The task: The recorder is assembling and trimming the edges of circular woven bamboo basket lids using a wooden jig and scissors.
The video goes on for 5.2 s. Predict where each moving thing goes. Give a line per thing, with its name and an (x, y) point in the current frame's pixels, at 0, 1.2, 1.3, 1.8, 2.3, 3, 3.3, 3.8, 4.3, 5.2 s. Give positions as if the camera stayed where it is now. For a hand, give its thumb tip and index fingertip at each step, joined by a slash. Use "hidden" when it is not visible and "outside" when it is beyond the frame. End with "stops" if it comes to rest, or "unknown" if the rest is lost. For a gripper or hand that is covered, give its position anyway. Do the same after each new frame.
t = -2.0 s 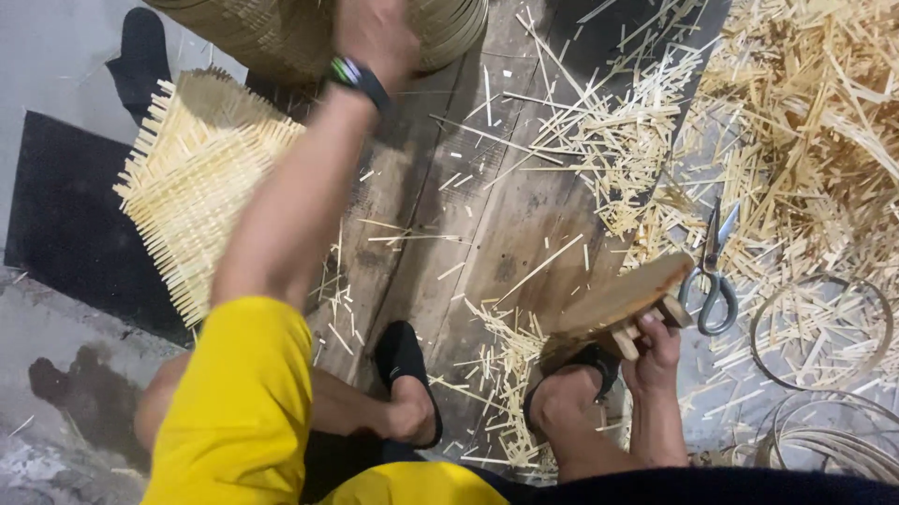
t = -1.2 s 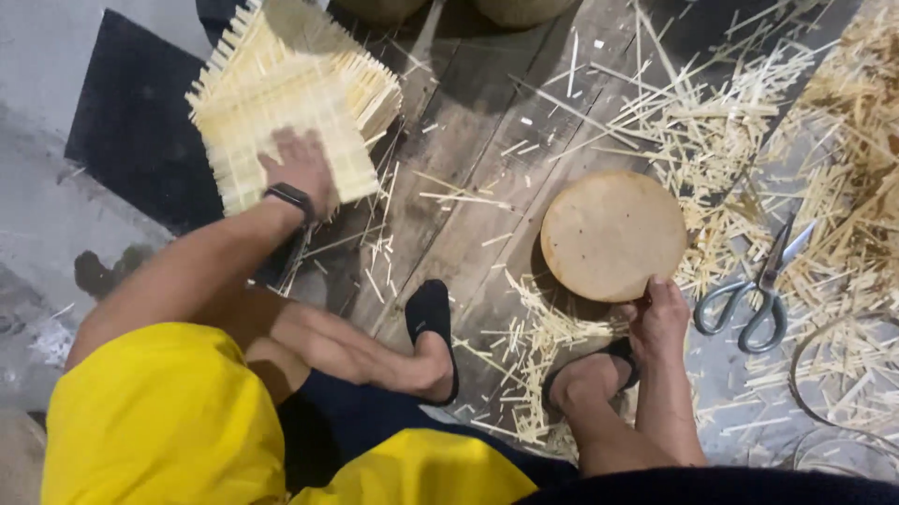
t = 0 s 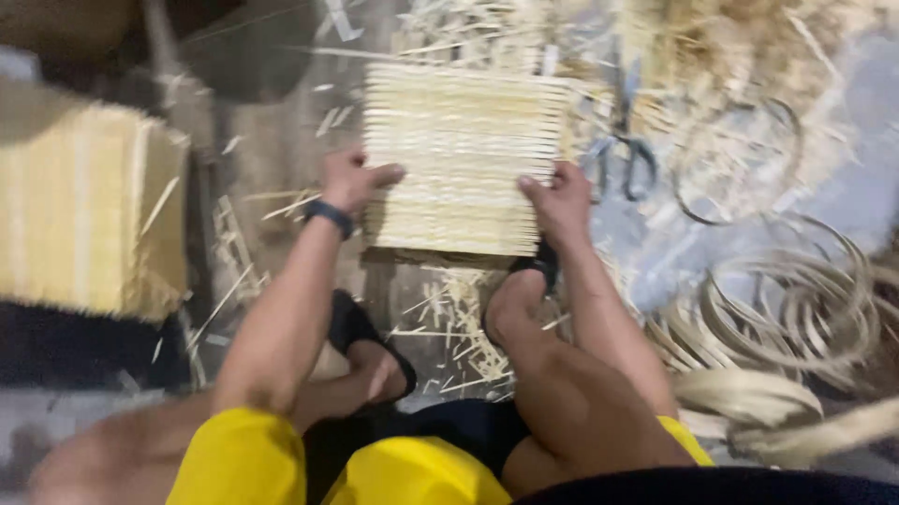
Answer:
woven bamboo mat: (461, 161) (452, 164) (452, 164) (452, 164) (452, 164) (452, 164) (452, 164) (452, 164) (452, 164) (482, 166)
thin bamboo hoop: (736, 161) (542, 203) (560, 258) (571, 260) (507, 173) (473, 138) (468, 141) (466, 146) (471, 140) (483, 186)
left hand: (400, 172)/(390, 164) (415, 201)/(452, 196) (392, 201)/(438, 226) (364, 144)/(425, 223) (374, 127)/(387, 159) (381, 140)/(374, 127) (386, 152)/(378, 141) (389, 167)/(379, 152) (391, 165)/(381, 154) (460, 99)/(454, 94)
right hand: (524, 181)/(532, 168) (532, 211)/(552, 168) (494, 211)/(513, 196) (428, 224)/(439, 216) (604, 139)/(570, 166) (532, 146)/(539, 132) (528, 145)/(533, 130) (527, 146)/(537, 141) (533, 141)/(540, 139) (439, 208)/(438, 155)

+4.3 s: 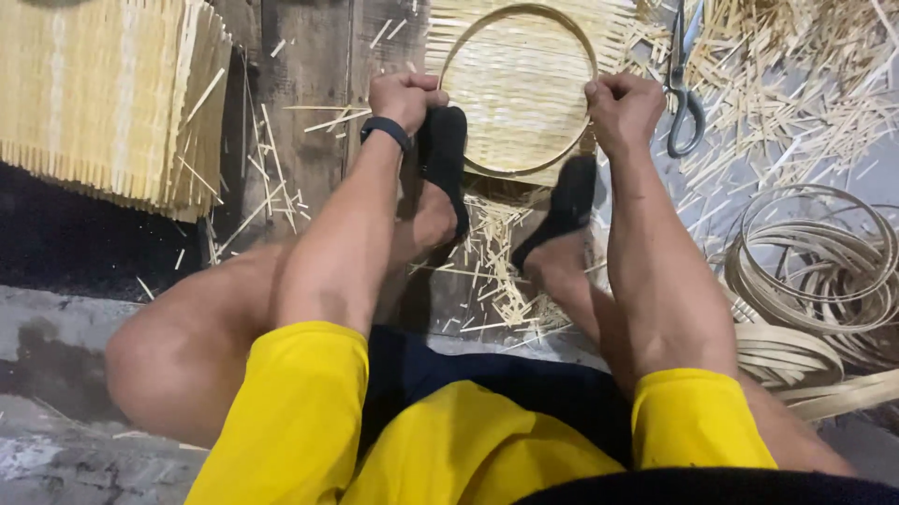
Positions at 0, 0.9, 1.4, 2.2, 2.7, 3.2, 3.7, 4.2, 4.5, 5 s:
round wooden jig: hidden hidden hidden (495, 106) (520, 105) (527, 117) (521, 121) (531, 124) (530, 126) (529, 134)
woven bamboo mat: (520, 87) (549, 94) (530, 94) (511, 109) (528, 100) (535, 110) (526, 118) (537, 113) (534, 116) (533, 123)
thin bamboo hoop: (517, 90) (528, 123) (526, 103) (498, 111) (519, 110) (527, 120) (519, 124) (530, 124) (527, 127) (527, 134)
large metal scissors: (680, 87) (680, 87) (680, 87) (656, 111) (653, 144) (599, 126) (613, 123) (602, 124) (603, 134) (600, 132)
left hand: (442, 97)/(434, 85) (529, 31)/(519, 29) (538, 23)/(511, 43) (479, 154)/(454, 101) (531, 158)/(553, 74) (539, 141)/(542, 79) (517, 151)/(553, 102) (564, 165)/(506, 89) (548, 165)/(506, 80) (529, 184)/(527, 88)
right hand: (595, 83)/(601, 83) (495, 138)/(504, 81) (579, 33)/(580, 54) (635, 150)/(661, 140) (618, 175)/(632, 176) (610, 153)/(626, 141) (622, 142)/(636, 141) (594, 146)/(635, 126) (608, 154)/(633, 149) (613, 156)/(635, 146)

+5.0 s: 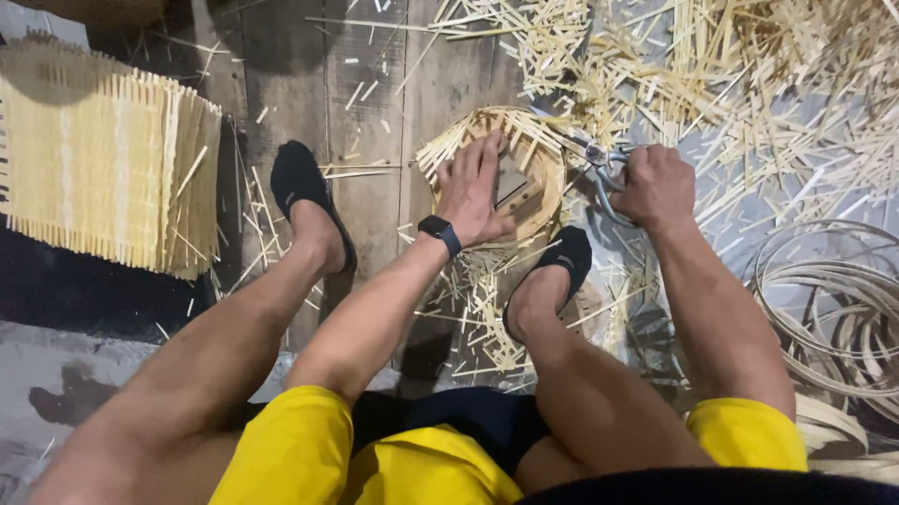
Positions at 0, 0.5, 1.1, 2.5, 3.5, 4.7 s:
round wooden jig: (501, 177) (501, 176) (500, 170) (496, 172) (499, 170) (516, 191)
woven bamboo mat: (494, 174) (497, 173) (497, 167) (496, 172) (499, 170) (517, 191)
thin bamboo hoop: (499, 177) (500, 176) (500, 170) (496, 173) (499, 170) (517, 191)
large metal scissors: (596, 157) (595, 156) (589, 150) (582, 146) (620, 145) (661, 138)
left hand: (508, 226)/(492, 132) (521, 225)/(504, 137) (519, 229)/(530, 143) (519, 217)/(529, 164) (507, 230)/(543, 161) (459, 173)/(454, 170)
right hand: (613, 182)/(638, 169) (617, 177)/(636, 164) (586, 184)/(631, 153) (607, 171)/(633, 154) (624, 171)/(647, 174) (575, 204)/(572, 211)

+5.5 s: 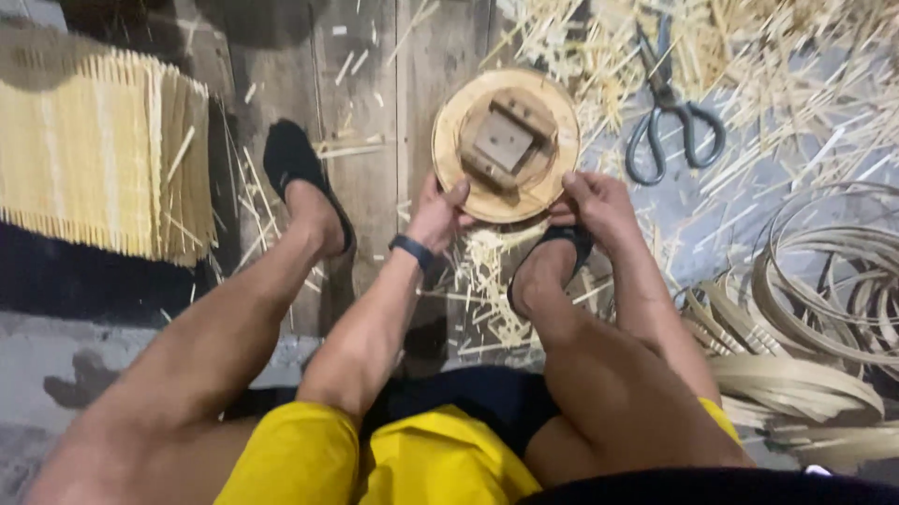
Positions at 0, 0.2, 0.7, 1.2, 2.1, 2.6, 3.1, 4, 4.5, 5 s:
round wooden jig: (506, 144) (508, 135) (541, 138) (664, 124) (680, 170) (684, 171) (682, 177) (498, 93) stops
woven bamboo mat: (506, 146) (505, 135) (526, 119) (472, 122) hidden hidden hidden hidden hidden hidden
thin bamboo hoop: (506, 146) (505, 135) (527, 121) (472, 122) hidden hidden hidden hidden hidden hidden
woven bamboo mat: (70, 140) (70, 140) (70, 140) (70, 140) (70, 140) (70, 140) (70, 140) (66, 104) (14, 89) outside
left hand: (464, 179)/(462, 162) (460, 169)/(442, 135) (492, 134)/(489, 100) (405, 78)/(418, 97) outside unknown
right hand: (568, 176)/(565, 177) (556, 167)/(605, 121) (531, 168)/(571, 124) (692, 136)/(712, 108) (656, 155)/(752, 145) (659, 162)/(755, 153) (666, 164)/(758, 157) (531, 157)/(527, 170) (544, 162)/(538, 175) (572, 159)/(559, 169)

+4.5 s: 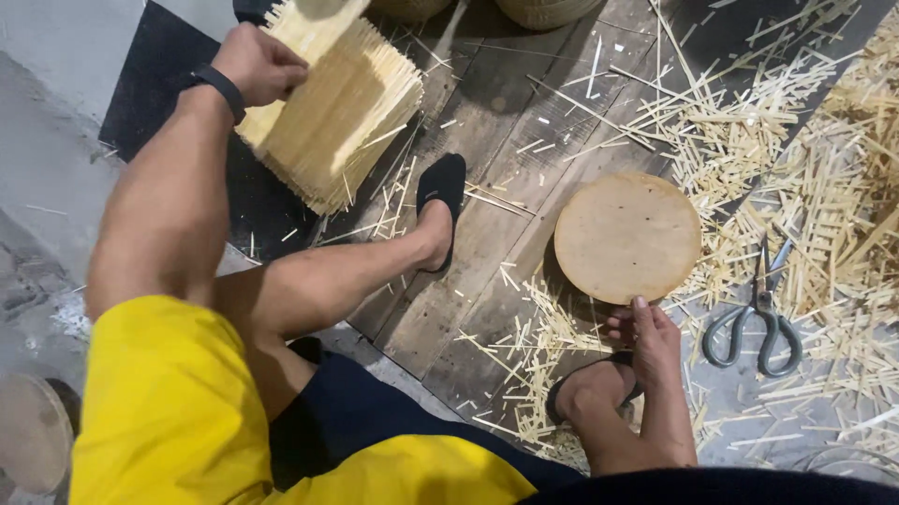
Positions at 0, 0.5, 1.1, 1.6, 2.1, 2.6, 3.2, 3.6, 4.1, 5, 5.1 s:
woven bamboo mat: (302, 49) (327, 32) (644, 240) (621, 251) (641, 248) stops
thin bamboo hoop: (884, 504) (884, 504) (884, 504) outside outside outside (730, 341) (753, 297) (714, 290) (644, 245) (638, 252)
left hand: (310, 80)/(310, 75) (325, 67)/(327, 52) (576, 294)/(586, 274) (545, 224)/(535, 212) (523, 191)/(510, 172) (657, 235)/(670, 247) (637, 205)/(640, 237) (662, 382)/(664, 353) (641, 169)/(626, 196) (570, 212)/(571, 196) (568, 212)/(568, 199)
right hand: (640, 299)/(625, 308) (663, 309)/(643, 312) (672, 282)/(680, 278) (706, 307)/(718, 305) (811, 502)/outside outside (851, 290)/(792, 291) outside/(842, 281) (859, 271)/(815, 301) (697, 280)/(711, 276) (698, 280)/(709, 277)

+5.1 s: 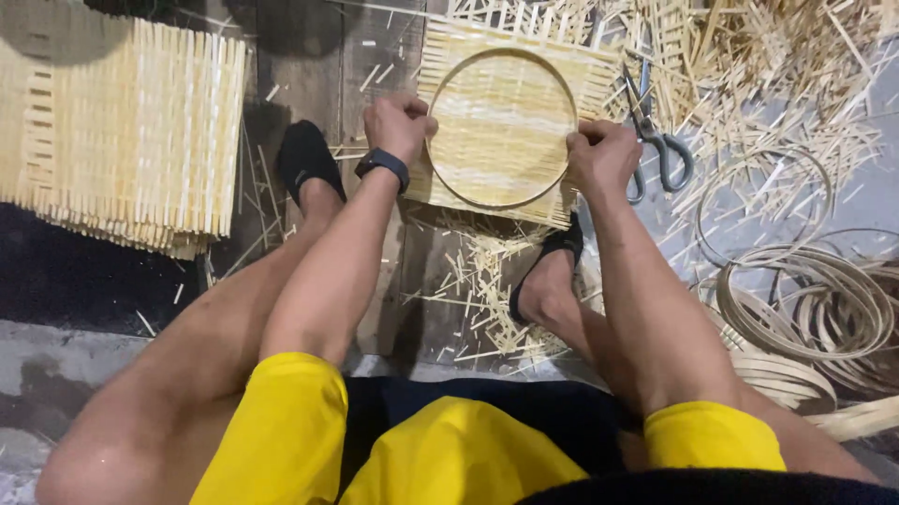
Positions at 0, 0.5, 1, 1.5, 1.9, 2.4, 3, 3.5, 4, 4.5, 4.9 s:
round wooden jig: hidden hidden hidden hidden hidden hidden (494, 142) (483, 130) (491, 137) (501, 145) (508, 157)
large metal scissors: (646, 133) (646, 133) (646, 133) (646, 133) (646, 133) (646, 133) (646, 133) (626, 162) (594, 172) (582, 166) (585, 152)
woven bamboo mat: (511, 121) (511, 121) (511, 121) (511, 121) (538, 114) (505, 148) (501, 149) (489, 133) (490, 135) (500, 147) (508, 159)
thin bamboo hoop: (503, 129) (505, 139) (507, 164) (518, 149) (543, 84) (524, 117) (524, 153) (519, 110) (519, 111) (525, 121) (534, 133)
left hand: (430, 117)/(424, 103) (430, 120)/(423, 107) (435, 134)/(428, 124) (470, 95)/(461, 75) (519, 52)/(522, 49) (513, 62)/(494, 78) (469, 181)/(489, 166) (514, 167)/(475, 96) (519, 178)/(492, 105) (527, 173)/(469, 100) (522, 191)/(490, 109)
right hand: (575, 131)/(584, 123) (571, 135)/(581, 129) (577, 150)/(583, 146) (506, 173)/(535, 125) (473, 176)/(482, 124) (544, 68)/(543, 90) (658, 200)/(667, 190) (616, 198)/(634, 179) (564, 175)/(567, 195) (575, 186)/(612, 175) (583, 175)/(612, 167)

